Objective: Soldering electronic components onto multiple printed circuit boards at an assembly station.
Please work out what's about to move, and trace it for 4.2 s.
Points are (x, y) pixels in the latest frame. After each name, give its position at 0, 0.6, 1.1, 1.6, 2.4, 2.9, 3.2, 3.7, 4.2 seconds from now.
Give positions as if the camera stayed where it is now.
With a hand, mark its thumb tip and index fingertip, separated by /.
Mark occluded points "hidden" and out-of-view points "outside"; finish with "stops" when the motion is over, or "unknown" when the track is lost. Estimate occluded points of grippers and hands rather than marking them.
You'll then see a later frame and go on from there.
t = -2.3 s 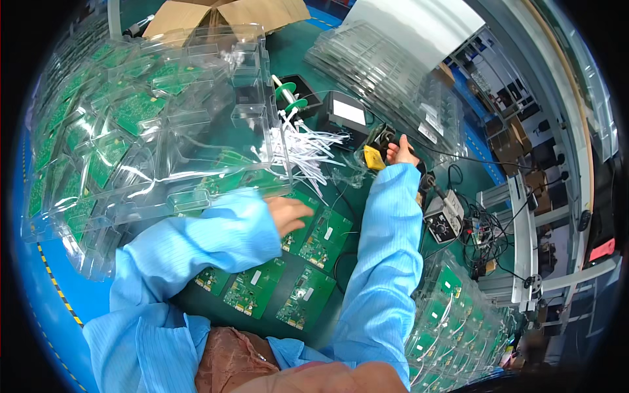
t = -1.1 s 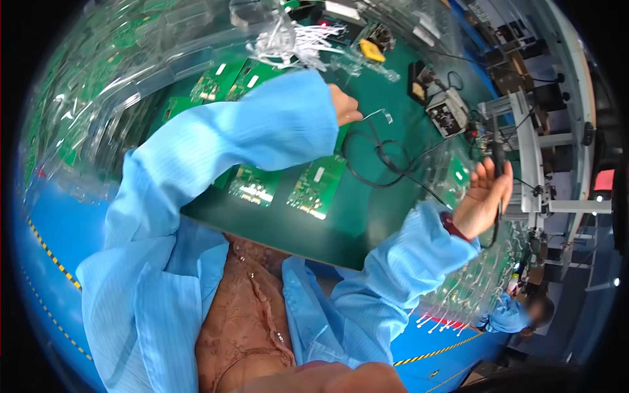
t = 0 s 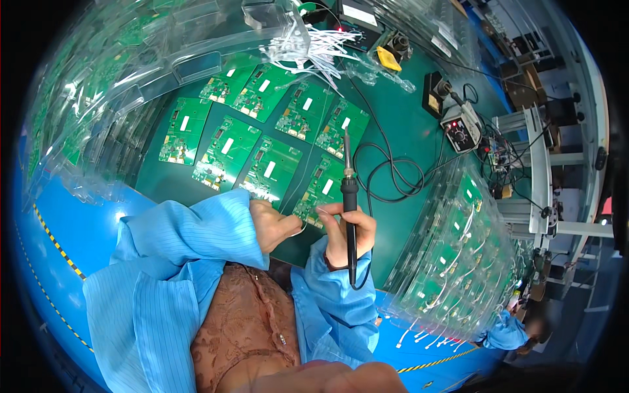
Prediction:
black soldering iron: (350, 201) (355, 219) (375, 241) (370, 238) (372, 227) (374, 239) (362, 243) (359, 243) (356, 242)
solder wire: (298, 187) (307, 174) (295, 155) (285, 160) stops
left hand: (285, 236)/(288, 226) (299, 223)/(300, 220) (296, 199)/(291, 200) (298, 208)/(298, 203) (299, 208)/(300, 199) (296, 210)/(297, 205) stops
right hand: (319, 216)/(347, 211) (333, 227)/(345, 233) (362, 237)/(380, 239) (362, 225)/(376, 236) (365, 226)/(376, 220) (364, 226)/(377, 234) (352, 228)/(366, 237) (348, 228)/(361, 237) (345, 228)/(357, 236)

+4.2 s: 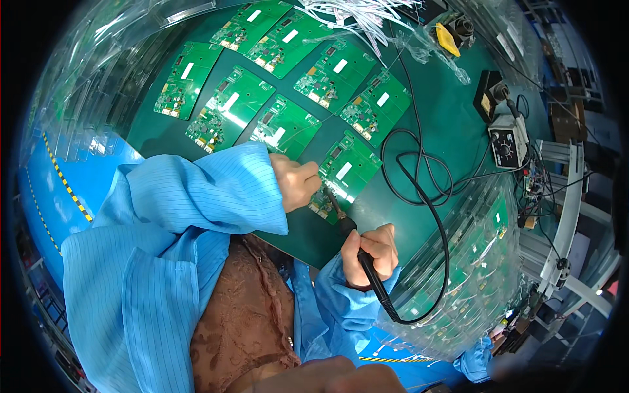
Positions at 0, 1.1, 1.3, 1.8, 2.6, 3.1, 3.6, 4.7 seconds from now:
solder wire: (298, 129) (306, 131) (303, 132) (307, 131) (309, 134) (311, 135) (313, 138) (315, 141)

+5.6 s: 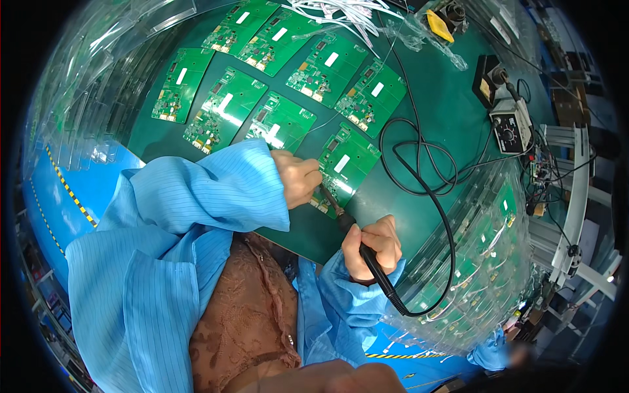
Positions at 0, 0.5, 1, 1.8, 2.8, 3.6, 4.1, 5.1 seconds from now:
black soldering iron: (362, 246) (385, 252) (386, 244) (378, 240) (399, 240) (499, 30) (472, 16) (472, 16)
solder wire: (307, 135) (303, 118) (297, 124) (304, 128) (298, 114) (282, 72) (302, 70) (303, 71)
left hand: (306, 190)/(302, 185) (284, 163)/(290, 157) (297, 179)/(301, 178) (305, 180)/(301, 181) (290, 161)/(292, 162) (259, 128)/(258, 123) (258, 123)/(256, 118) (256, 130)/(251, 122)
right hand: (350, 223)/(363, 237) (377, 233)/(390, 244) (379, 225)/(394, 235) (361, 220)/(377, 228) (403, 220)/(409, 227) (491, 24)/(485, 31) (456, 26)/(461, 32) (521, 96)/(513, 100)

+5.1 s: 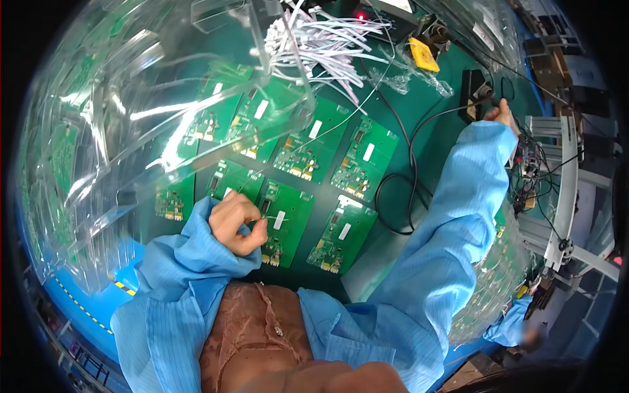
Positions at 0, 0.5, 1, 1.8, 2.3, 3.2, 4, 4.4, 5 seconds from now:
grey-handled soldering iron: (496, 102) (490, 251) (357, 250) (341, 268) (333, 271) (332, 275) (333, 278) (330, 279) (325, 277)
solder wire: (293, 150) (257, 188) (247, 183) (247, 183) (248, 181) (249, 181) (251, 179) stops
left hand: (262, 219)/(257, 218) (251, 238)/(252, 242) (250, 232)/(248, 239) (252, 234)/(251, 243) (252, 234)/(252, 241) (255, 233)/(254, 240) stops
right hand: (507, 102)/(499, 106) (489, 272)/(488, 248) (329, 253)/(337, 250) (316, 256)/(327, 270) (307, 260)/(317, 272) (305, 264)/(317, 276) (305, 265)/(315, 278) stops

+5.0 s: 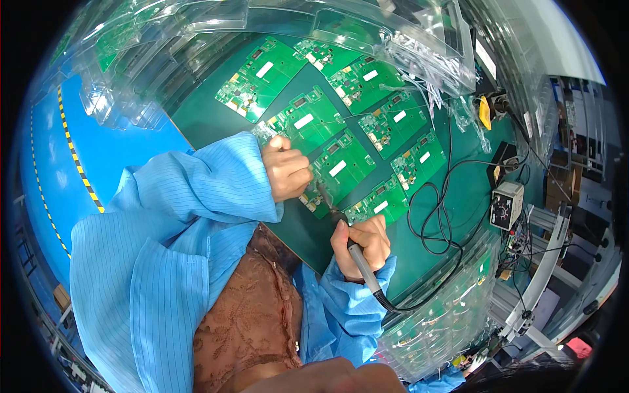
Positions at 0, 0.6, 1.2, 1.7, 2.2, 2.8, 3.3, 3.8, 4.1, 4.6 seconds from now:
grey-handled soldering iron: (351, 244) (349, 245) (350, 247) (350, 247) (350, 247) (349, 247) (349, 246) (389, 241) (385, 237) (385, 231)
solder wire: (333, 121) (333, 121) (333, 121) (333, 121) (333, 122) (333, 123) (333, 123) (349, 149) (354, 165) (338, 202)
left hand: (302, 174)/(304, 176) (298, 176)/(303, 179) (299, 178)/(304, 178) (299, 177)/(303, 178) (301, 178)/(305, 179) (303, 181)/(297, 184) (303, 181)/(306, 180) (325, 208)/(327, 205) (349, 220)/(351, 211) (322, 196)/(322, 195)
right hand: (341, 219)/(352, 234) (339, 221)/(351, 237) (340, 222)/(351, 237) (338, 221)/(349, 234) (339, 221)/(350, 235) (339, 221)/(350, 236) (339, 220)/(350, 235) (372, 242)/(390, 216) (354, 223)/(385, 214) (363, 214)/(386, 210)

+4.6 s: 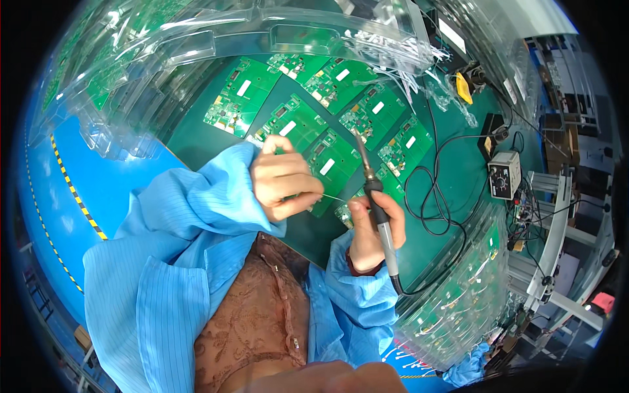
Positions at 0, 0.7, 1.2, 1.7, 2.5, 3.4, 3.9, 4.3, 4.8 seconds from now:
grey-handled soldering iron: (380, 216) (362, 238) (356, 238) (359, 237) (331, 197) (315, 195) stops
solder wire: (331, 196) (299, 138) (301, 139) (302, 139) (262, 103) stops
left hand: (315, 193)/(314, 192) (284, 185)/(284, 185) (283, 184)/(282, 185) (284, 186)/(282, 185) (245, 148)/(246, 147) (250, 153)/(250, 147) stops
right hand: (357, 204)/(378, 196) (349, 217)/(361, 229) (343, 216)/(354, 225) (346, 215)/(358, 224) (314, 176)/(327, 184) (300, 174)/(309, 181) stops

